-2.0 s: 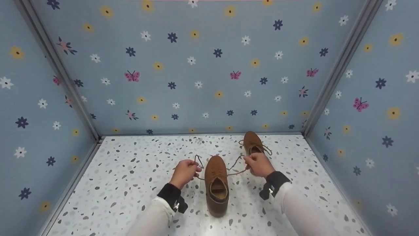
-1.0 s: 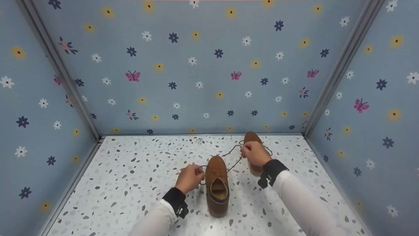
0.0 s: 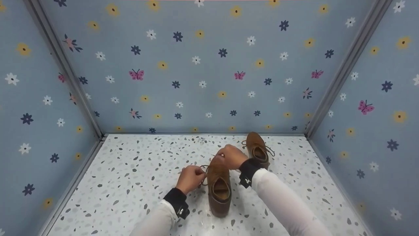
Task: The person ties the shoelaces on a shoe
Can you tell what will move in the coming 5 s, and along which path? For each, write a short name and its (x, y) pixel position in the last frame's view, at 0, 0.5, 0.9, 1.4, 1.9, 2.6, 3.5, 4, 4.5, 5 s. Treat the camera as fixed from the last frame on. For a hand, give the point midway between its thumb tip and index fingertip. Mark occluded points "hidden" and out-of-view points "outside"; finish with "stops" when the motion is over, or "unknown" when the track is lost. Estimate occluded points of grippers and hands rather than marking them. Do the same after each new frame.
brown shoelace: (219, 176) (218, 175) (213, 174) (212, 175) (211, 174) (211, 174) (210, 173) (217, 173) stops
left hand: (201, 173) (201, 172) (201, 172) (199, 173) (194, 173) (194, 183) (191, 179) (194, 172) (205, 171) (217, 186)
right hand: (212, 156) (219, 160) (211, 173) (209, 177) (210, 176) (211, 178) (212, 171) (218, 163) (220, 161) (223, 160)

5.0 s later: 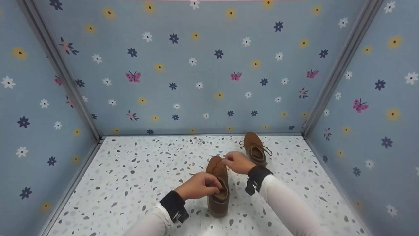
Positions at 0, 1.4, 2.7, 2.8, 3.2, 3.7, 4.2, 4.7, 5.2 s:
left hand: (215, 186) (219, 188) (211, 163) (211, 163) (211, 165) (216, 169) (214, 170) stops

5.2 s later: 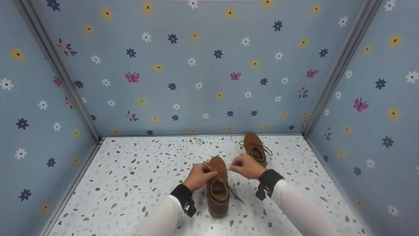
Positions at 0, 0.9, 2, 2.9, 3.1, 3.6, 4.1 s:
right hand: (226, 166) (218, 179) (222, 177) (216, 169) stops

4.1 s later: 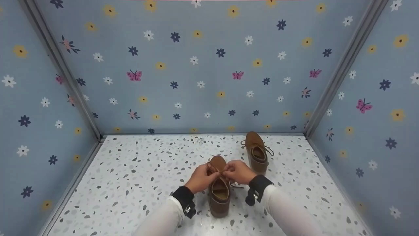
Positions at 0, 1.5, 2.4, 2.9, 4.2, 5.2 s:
left hand: (213, 171) (215, 178) (210, 175) (208, 163) (213, 167) (210, 168)

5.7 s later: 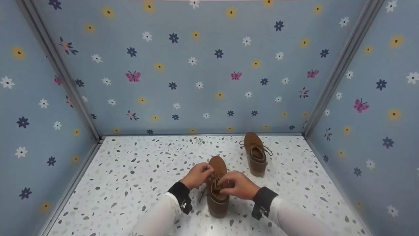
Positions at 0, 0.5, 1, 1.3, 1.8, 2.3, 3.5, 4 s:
right hand: (214, 186) (216, 185) (220, 178) (221, 173) (225, 169) (227, 169) stops

